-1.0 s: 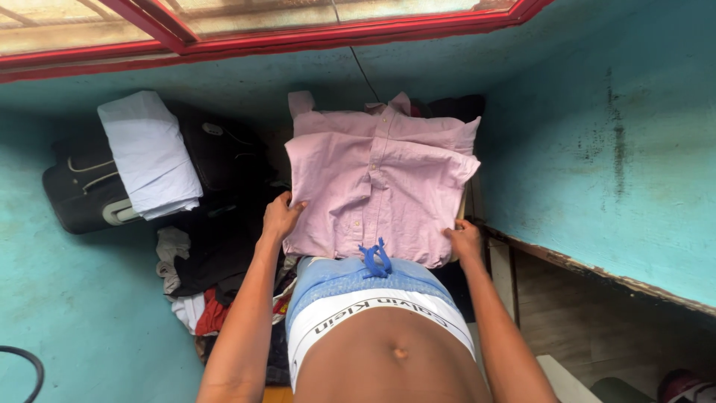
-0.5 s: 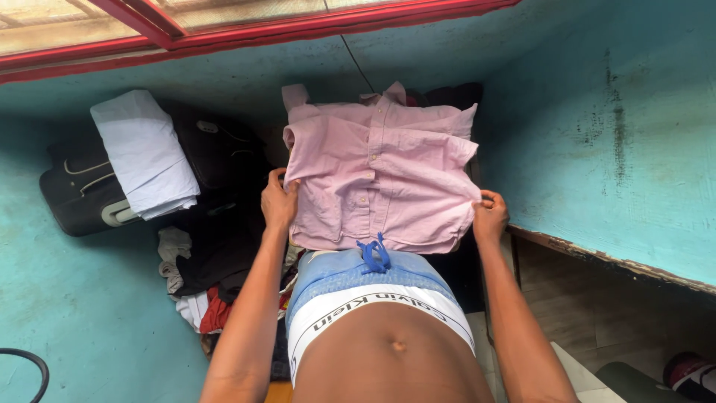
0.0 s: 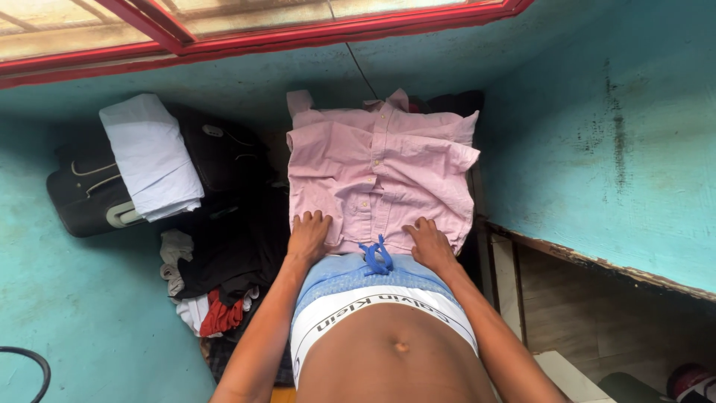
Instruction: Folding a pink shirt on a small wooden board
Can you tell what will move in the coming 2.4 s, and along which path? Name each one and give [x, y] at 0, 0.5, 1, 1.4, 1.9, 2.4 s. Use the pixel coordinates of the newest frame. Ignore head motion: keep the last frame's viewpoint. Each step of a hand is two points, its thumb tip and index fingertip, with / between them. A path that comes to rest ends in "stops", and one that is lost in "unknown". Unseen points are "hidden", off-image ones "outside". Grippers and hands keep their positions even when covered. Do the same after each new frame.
pink button-up shirt: [380, 179] [378, 178] [378, 179] [375, 176] [372, 176] [364, 176]
left hand: [328, 243]/[329, 220] [311, 238]/[316, 227] [311, 234]/[309, 232] [307, 245]/[304, 243] [321, 245]/[319, 237] [346, 226]/[350, 215]
right hand: [414, 247]/[404, 226] [422, 244]/[422, 230] [430, 241]/[423, 231] [407, 235]/[403, 221] [384, 216]/[376, 195] [380, 223]/[381, 211]

